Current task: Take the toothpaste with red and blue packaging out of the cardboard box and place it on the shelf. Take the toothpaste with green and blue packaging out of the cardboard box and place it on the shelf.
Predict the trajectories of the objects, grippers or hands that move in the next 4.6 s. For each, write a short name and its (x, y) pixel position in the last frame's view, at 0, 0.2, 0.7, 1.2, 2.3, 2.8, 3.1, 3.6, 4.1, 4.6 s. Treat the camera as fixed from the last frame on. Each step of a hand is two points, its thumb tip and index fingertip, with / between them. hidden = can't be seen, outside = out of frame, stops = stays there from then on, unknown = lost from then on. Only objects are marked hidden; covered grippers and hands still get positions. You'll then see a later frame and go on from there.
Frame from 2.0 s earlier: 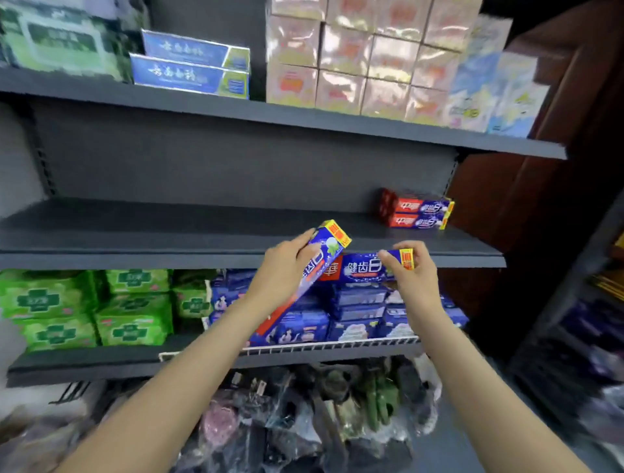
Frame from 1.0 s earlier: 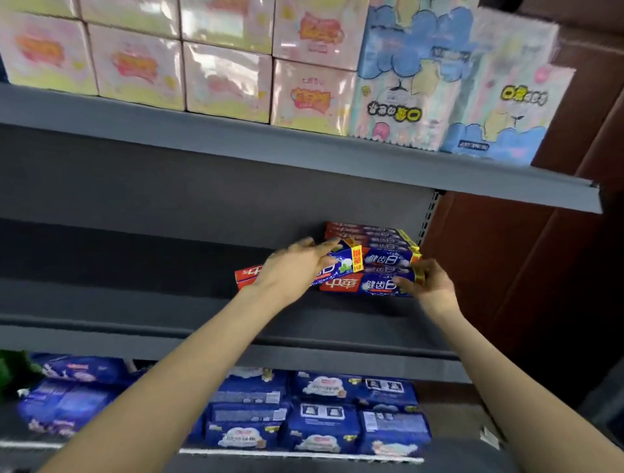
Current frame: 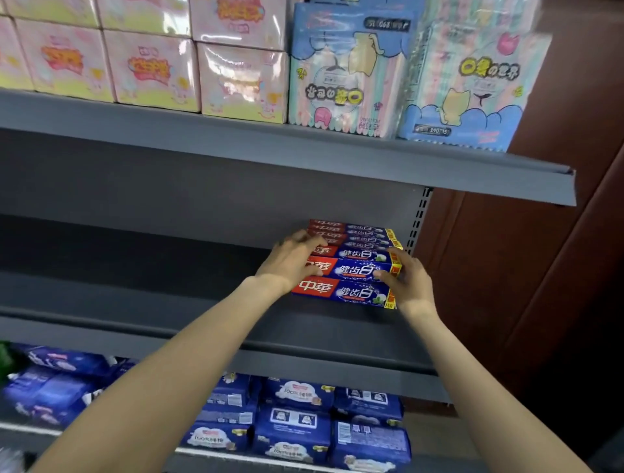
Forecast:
left hand: (322, 268)/(326, 239) (322, 266)/(330, 240) (306, 269)/(311, 237) outside outside outside outside outside outside outside
right hand: (374, 269)/(387, 247) (389, 275)/(399, 251) (351, 283)/(345, 253) outside outside outside outside outside outside outside

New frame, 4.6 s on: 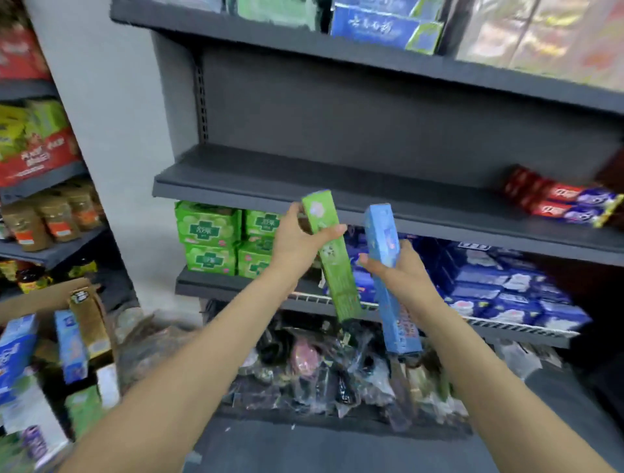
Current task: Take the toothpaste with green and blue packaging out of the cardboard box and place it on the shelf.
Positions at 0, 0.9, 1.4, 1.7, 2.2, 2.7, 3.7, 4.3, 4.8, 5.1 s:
green and blue toothpaste box: (332, 256) (471, 178) (488, 173) (486, 173) (488, 181) (483, 170) (483, 170) (483, 170) hidden hidden
light blue toothpaste box: (392, 278) (496, 185) (531, 179) (554, 183) (550, 185) (501, 169) (473, 188) (470, 185) (477, 185) (477, 185)
left hand: (346, 226)/(323, 214) (473, 171)/(457, 166) (478, 170)/(470, 161) (479, 171)/(468, 162) (468, 174)/(453, 157) (504, 177)/(501, 168) (469, 189)/(454, 173) (462, 178)/(455, 167) (459, 169)/(458, 163) (437, 170)/(434, 166)
right hand: (356, 258)/(374, 253) (472, 185)/(480, 171) (513, 166)/(520, 163) (545, 165)/(543, 166) (554, 165)/(536, 169) (517, 152)/(517, 155) (498, 188)/(491, 175) (494, 185)/(490, 175) (487, 176)/(481, 168) (453, 176)/(445, 171)

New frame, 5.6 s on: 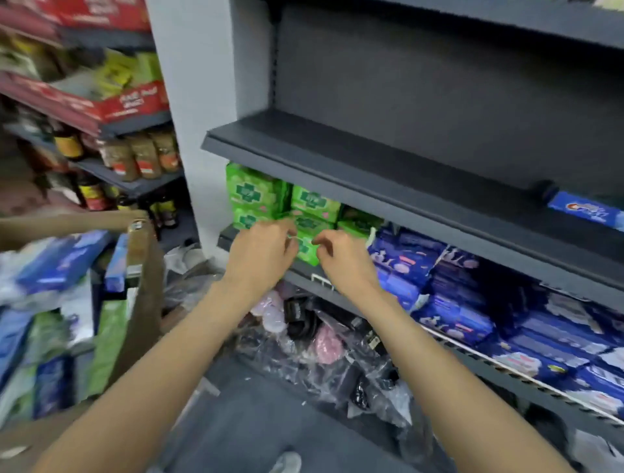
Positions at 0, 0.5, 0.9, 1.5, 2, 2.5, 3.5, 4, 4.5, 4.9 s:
green and blue toothpaste box: hidden (5, 386) (14, 385) (86, 319) (401, 287) (564, 233) (597, 187) (620, 178) stops
light blue toothpaste box: hidden outside outside (40, 307) (326, 284) (572, 207) (526, 170) (550, 185) (592, 189) (588, 196)
left hand: (294, 235)/(295, 230) outside outside (82, 260)/(78, 279) (375, 308)/(375, 262) (548, 219)/(586, 183) (568, 179)/(571, 157) (594, 199)/(605, 176) (563, 181)/(552, 166) (577, 186)/(562, 178)
right hand: (322, 245)/(312, 240) (44, 331)/(55, 316) (8, 356)/(45, 338) (130, 291)/(91, 300) (405, 274)/(434, 270) (597, 244)/(613, 217) outside (607, 196)/(606, 179) outside outside

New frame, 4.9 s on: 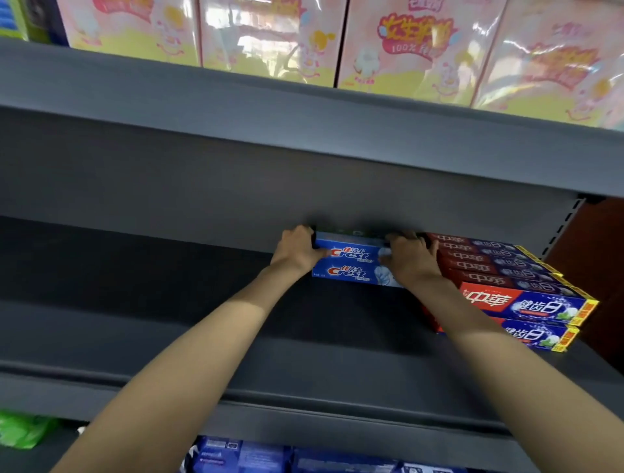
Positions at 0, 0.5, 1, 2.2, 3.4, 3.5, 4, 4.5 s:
left hand: (328, 250)/(317, 241) (305, 251)/(306, 235) (153, 327)/(167, 314) unknown
right hand: (382, 254)/(387, 239) (346, 265)/(345, 242) (189, 332)/(189, 313) unknown

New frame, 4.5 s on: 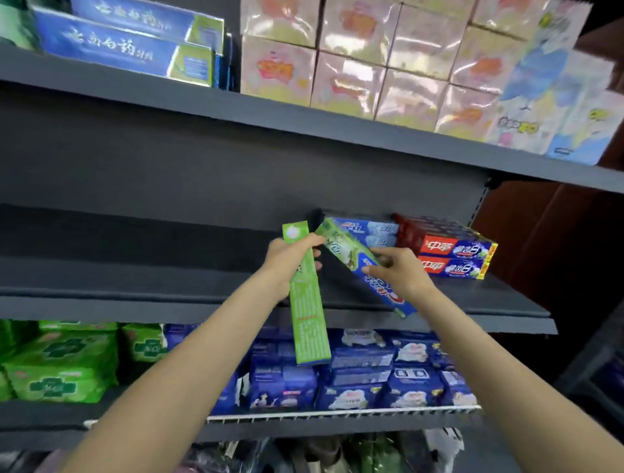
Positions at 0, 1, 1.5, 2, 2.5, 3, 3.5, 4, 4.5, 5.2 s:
green and blue toothpaste box: (366, 267) (359, 231) (354, 240) (358, 244) stops
green and blue toothpaste box: (306, 293) (307, 245) (313, 249) (320, 244) (322, 223) (327, 231) (355, 225) (362, 229) stops
left hand: (324, 239)/(320, 246) (344, 226)/(335, 218) (328, 214)/(324, 219) (323, 202)/(315, 212) (343, 208)/(337, 212) (337, 218)/(333, 223) (339, 233)/(329, 213) (341, 231)/(334, 211) (325, 228)/(329, 217) (105, 390)/(116, 375)
right hand: (362, 268)/(366, 249) (360, 228)/(366, 196) (357, 242)/(354, 227) (341, 222)/(336, 225) (341, 208)/(330, 214) (348, 223)/(347, 199) (368, 229)/(365, 214) (380, 233)/(378, 219) (349, 234)/(346, 221) (156, 391)/(145, 374)

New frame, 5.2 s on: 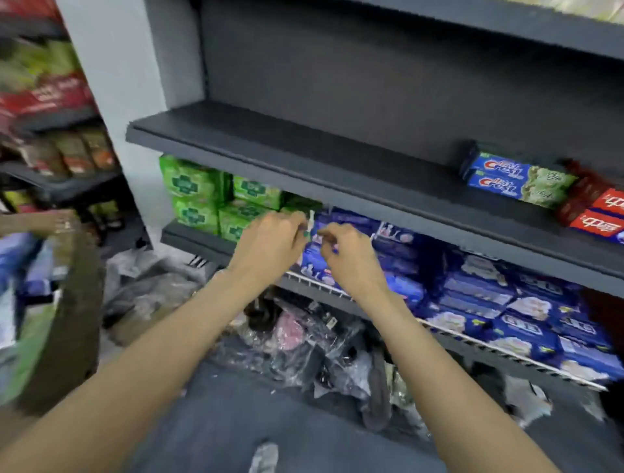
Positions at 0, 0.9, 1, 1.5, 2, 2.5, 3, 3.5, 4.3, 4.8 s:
blue Crest toothpaste box: hidden outside outside outside outside (223, 207) (405, 199) (513, 171) (509, 179) (500, 189)
light blue toothpaste box: hidden outside outside outside outside (162, 201) (371, 179) (457, 156) (463, 149) (473, 148)
left hand: (302, 229)/(305, 224) outside outside outside outside (161, 246)/(191, 219) (397, 201)/(395, 196) (468, 176)/(453, 166) (471, 165)/(467, 160) (483, 161)/(474, 156)
right hand: (326, 243)/(317, 232) outside outside outside outside (211, 226)/(221, 219) (397, 203)/(395, 207) (493, 173)/(495, 167) (504, 177)/(505, 159) (510, 184)/(503, 170)

